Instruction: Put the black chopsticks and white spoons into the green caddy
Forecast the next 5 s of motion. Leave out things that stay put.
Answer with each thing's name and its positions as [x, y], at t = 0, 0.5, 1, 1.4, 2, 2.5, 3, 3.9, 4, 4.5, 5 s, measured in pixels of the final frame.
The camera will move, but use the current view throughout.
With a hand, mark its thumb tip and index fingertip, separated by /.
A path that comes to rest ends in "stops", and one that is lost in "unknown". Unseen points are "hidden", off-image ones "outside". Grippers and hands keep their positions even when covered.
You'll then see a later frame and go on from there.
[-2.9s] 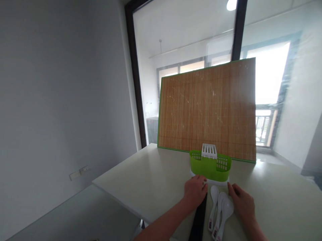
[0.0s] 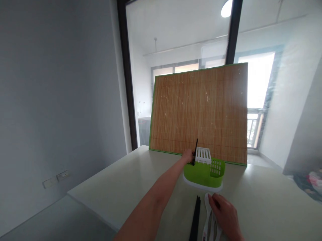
pair of black chopsticks: [194, 220] [194, 220] [194, 220] [195, 234] [167, 205] [166, 203] [183, 186] [192, 188] [187, 172] [188, 154] [191, 156]
left hand: [195, 157]/[195, 156] [193, 156]/[192, 157] [192, 163]/[192, 163] [197, 227]/[191, 214] [171, 202]/[174, 202] [173, 196]/[173, 193] [183, 181]/[186, 180] [195, 185]/[194, 184] [190, 169]/[190, 167] [190, 151]/[189, 150] [193, 155]/[192, 155]
right hand: [210, 198]/[215, 207] [210, 199]/[214, 207] [210, 199]/[215, 208] [206, 202]/[207, 206] [206, 202]/[206, 206] [207, 201]/[207, 205] [204, 203]/[203, 199] [194, 212]/[194, 210] [197, 208]/[195, 202] [204, 202]/[203, 199] [204, 201]/[202, 200]

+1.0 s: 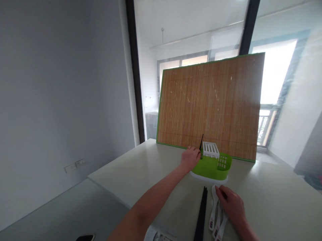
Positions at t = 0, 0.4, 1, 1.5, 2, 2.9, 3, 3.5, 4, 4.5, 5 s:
pair of black chopsticks: [200, 215] [201, 217] [175, 191] [175, 189] [191, 174] [200, 176] [196, 162] [195, 147] [198, 150] stops
left hand: [200, 155]/[199, 155] [203, 212]/[197, 200] [179, 189]/[182, 190] [181, 184]/[180, 182] [191, 171]/[194, 170] [203, 175]/[202, 174] [199, 159]/[198, 159] [198, 144]/[196, 143] [200, 149]/[199, 148] stops
right hand: [216, 188]/[221, 197] [212, 191]/[213, 195] [212, 191]/[212, 194] [213, 190]/[213, 194] [210, 191]/[210, 189] [201, 199]/[201, 197] [204, 196]/[202, 191] [211, 191]/[209, 189] stops

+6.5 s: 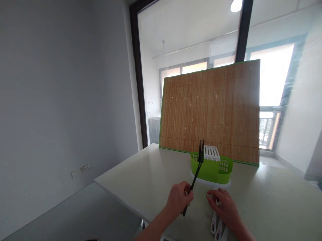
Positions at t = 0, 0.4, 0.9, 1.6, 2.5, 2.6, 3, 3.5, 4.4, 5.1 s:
pair of black chopsticks: [192, 189] [202, 185] [204, 186] [203, 186] [204, 188] [205, 188] [195, 151] [195, 149] [198, 154] [199, 153]
white spoon: [214, 218] [214, 218] [214, 218] [214, 218] [214, 218] [214, 218] [214, 218] [214, 218] [214, 218] [216, 209]
left hand: [191, 192]/[192, 192] [203, 190]/[203, 188] [204, 194]/[205, 192] [204, 195]/[205, 192] [206, 186]/[207, 183] [206, 187]/[208, 184] [196, 149]/[196, 148] [196, 144]/[194, 143] [198, 150]/[196, 148] [216, 191]/[213, 190]
right hand: [209, 198]/[208, 195] [203, 203]/[204, 203] [205, 203]/[206, 207] [204, 203]/[203, 206] [203, 204]/[203, 207] [203, 204]/[203, 207] [210, 198]/[208, 192] [212, 195]/[210, 191] [222, 189]/[221, 187] [228, 188]/[227, 187]

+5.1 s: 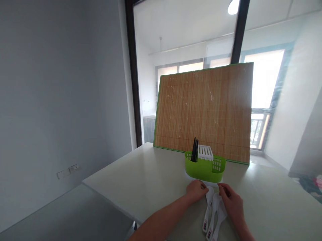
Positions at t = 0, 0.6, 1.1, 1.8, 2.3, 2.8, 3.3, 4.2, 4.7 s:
white spoon: [208, 208] [197, 190] [190, 147] [190, 154] stops
white spoon: [213, 216] [213, 216] [213, 216] [213, 216] [213, 216] [209, 212] [190, 154] [189, 152] [191, 154]
left hand: [208, 189]/[206, 188] [194, 170]/[194, 171] [186, 133]/[185, 135] [188, 148]/[187, 149] [204, 177]/[203, 175] [211, 194]/[210, 193] [186, 141]/[185, 144] [187, 148]/[185, 149] [214, 195]/[211, 191]

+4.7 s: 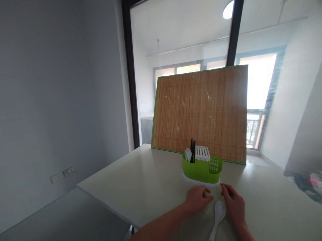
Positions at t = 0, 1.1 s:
white spoon: [217, 220] [187, 147]
left hand: [212, 196]/[209, 192] [186, 141]/[185, 142]

